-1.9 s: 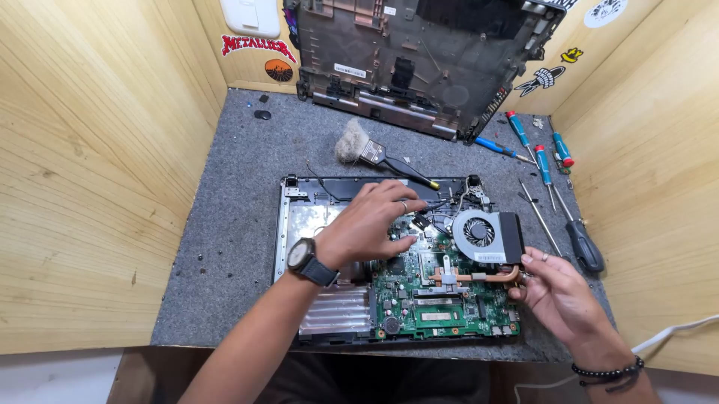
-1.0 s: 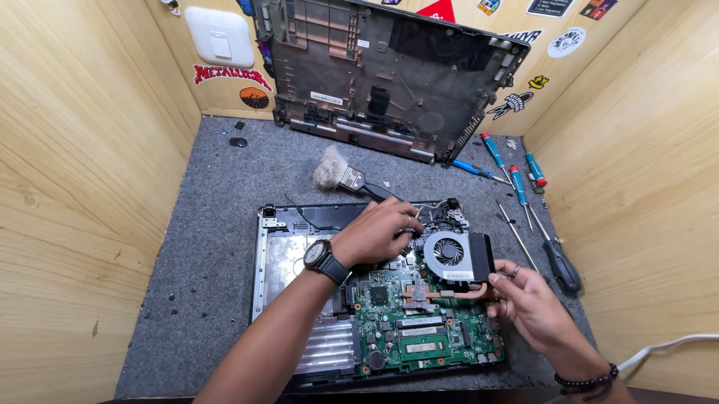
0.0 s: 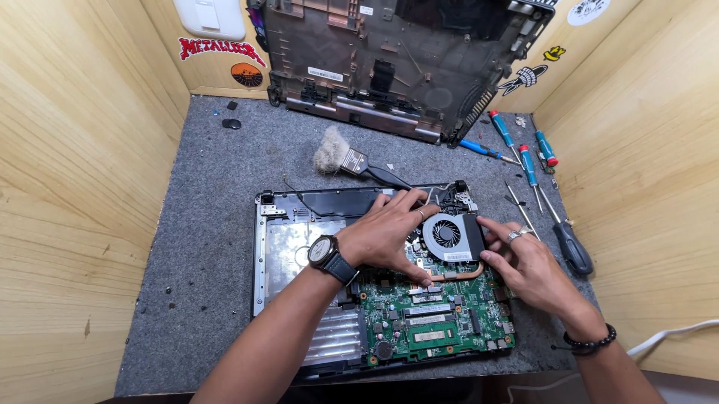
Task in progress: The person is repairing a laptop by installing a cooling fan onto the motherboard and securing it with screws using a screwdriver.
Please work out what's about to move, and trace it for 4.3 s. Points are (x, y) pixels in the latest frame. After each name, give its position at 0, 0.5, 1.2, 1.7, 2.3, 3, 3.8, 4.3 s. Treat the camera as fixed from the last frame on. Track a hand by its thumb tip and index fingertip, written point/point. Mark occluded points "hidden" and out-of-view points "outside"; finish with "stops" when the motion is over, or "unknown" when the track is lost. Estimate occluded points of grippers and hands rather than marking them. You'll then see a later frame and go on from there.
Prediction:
left hand: (432, 292)/(437, 211) (422, 283)/(439, 213) (413, 287)/(441, 214) (420, 286)/(441, 213) (419, 285)/(440, 213) (412, 278)/(440, 211) stops
right hand: (486, 257)/(482, 223) (469, 289)/(462, 206) (472, 286)/(468, 206) (475, 285)/(468, 208) (474, 283)/(467, 204) (472, 289)/(467, 199) stops

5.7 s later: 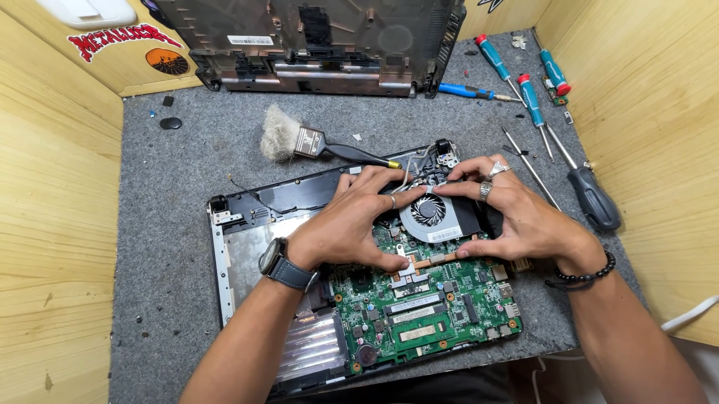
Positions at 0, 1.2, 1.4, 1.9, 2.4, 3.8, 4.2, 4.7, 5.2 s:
small wireless card with white label: (521, 265) (517, 262) (520, 263) (507, 282) (517, 292) (488, 303) (481, 304) stops
right hand: (455, 260)/(438, 193) (511, 267)/(526, 255) (526, 262)/(528, 257) (517, 300)/(506, 282) (521, 304)/(512, 276) (490, 314)/(490, 288) (488, 316)/(482, 290) stops

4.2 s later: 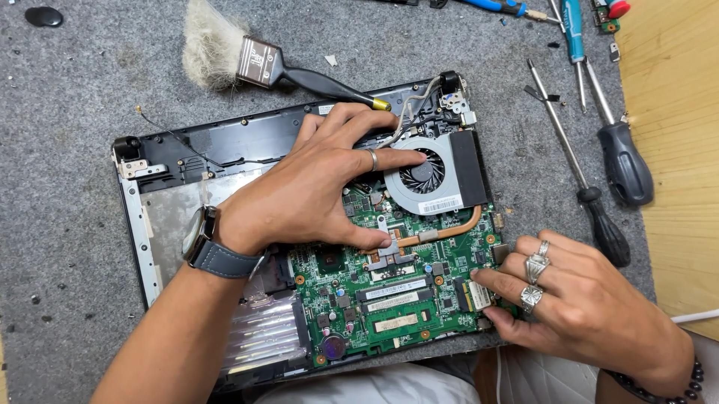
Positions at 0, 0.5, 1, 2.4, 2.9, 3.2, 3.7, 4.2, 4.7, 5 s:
right hand: (481, 305)/(478, 276) (477, 307)/(476, 274) (480, 304)/(477, 275) (473, 307)/(475, 272) (474, 312)/(471, 268) (491, 319)/(502, 264) (481, 310)/(485, 271) (488, 320)/(483, 269) (515, 288)/(484, 269) (491, 316)/(485, 269)

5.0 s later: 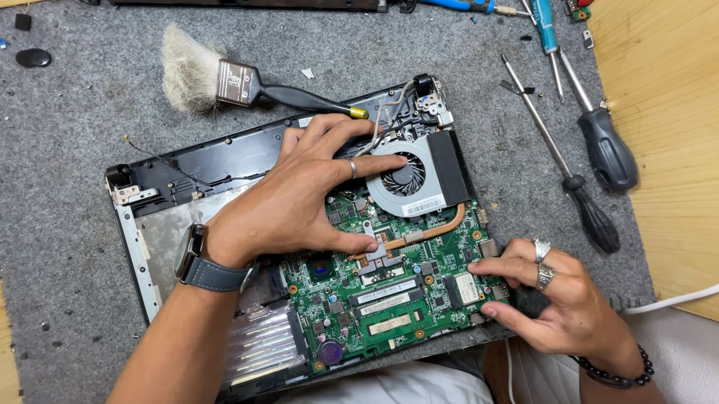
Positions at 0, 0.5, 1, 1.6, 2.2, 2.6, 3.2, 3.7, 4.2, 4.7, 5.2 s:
small wireless card with white label: (467, 288) (467, 287) (464, 290) (471, 290) (469, 274) (472, 286) (466, 281) (476, 305) hidden hidden hidden
large screwdriver with thick gray handle: (595, 122) (595, 122) (595, 122) (595, 122) (595, 122) (595, 122) (595, 122) (595, 122) (595, 122) (593, 116) (568, 88)
left hand: (375, 251)/(407, 163) (373, 249)/(406, 163) (375, 252)/(404, 165) (377, 255)/(403, 169) (378, 259)/(402, 172) (381, 244)/(397, 164) (374, 234)/(390, 160) (459, 354)/(470, 319) (456, 340)/(455, 327) (455, 341)/(463, 329) (459, 340)/(465, 331)
right hand: (485, 310)/(475, 264) (478, 307)/(471, 266) (477, 299)/(464, 267) (477, 301)/(466, 267) (473, 286)/(464, 251) (494, 292)/(480, 257) (483, 284)/(475, 266) (485, 293)/(482, 266) (595, 260)/(641, 223) (588, 196)/(642, 150) (642, 186)/(610, 170)

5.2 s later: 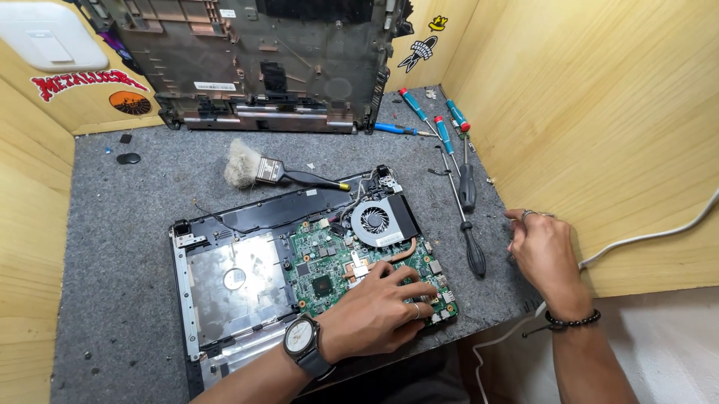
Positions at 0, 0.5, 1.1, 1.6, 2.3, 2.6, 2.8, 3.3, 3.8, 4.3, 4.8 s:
left hand: (424, 323)/(427, 318) (420, 307)/(434, 305) (419, 299)/(434, 296) (423, 315)/(443, 296) (414, 311)/(422, 299) (414, 312)/(420, 298) (408, 314)/(424, 303) (406, 313)/(425, 298) (416, 309)/(413, 300) (413, 311)/(415, 300) (413, 315)/(411, 306)
right hand: (520, 224)/(503, 218) (490, 212)/(496, 217) (487, 216)/(483, 217) (486, 217)/(491, 221) (432, 277)/(430, 277) (433, 278)/(431, 276) (433, 280)/(430, 278) (435, 277)/(425, 278) (433, 281)/(429, 281) (435, 277)/(432, 274) (429, 269)/(435, 271)

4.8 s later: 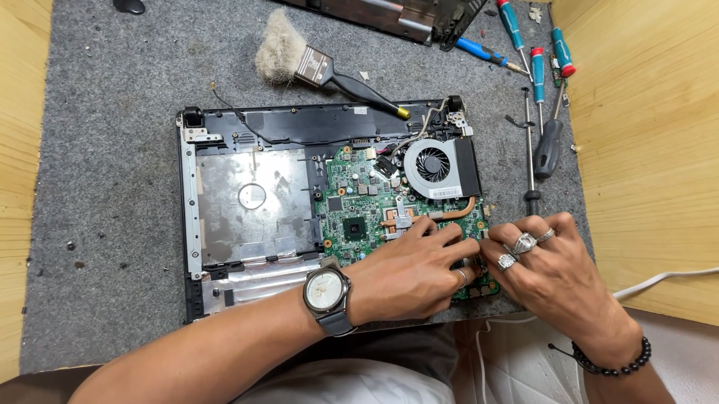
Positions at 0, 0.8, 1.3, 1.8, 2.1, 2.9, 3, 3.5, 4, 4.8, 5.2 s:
left hand: (453, 289)/(453, 278) (458, 287)/(452, 277) (472, 279)/(443, 278) (450, 290)/(472, 277) (451, 293)/(475, 279) (450, 289)/(477, 276) (460, 294)/(475, 276) (462, 297)/(458, 281) (461, 309)/(454, 293) (471, 322)/(472, 274) (471, 323)/(470, 277)
right hand: (485, 242)/(492, 247) (479, 250)/(491, 247) (488, 244)/(475, 245) (479, 247)/(473, 249) (467, 248)/(475, 250) (453, 228)/(462, 226) (462, 227)/(472, 225) (590, 208)/(591, 203) (565, 194)/(572, 203) (483, 256)/(476, 251) (477, 258)/(474, 250)

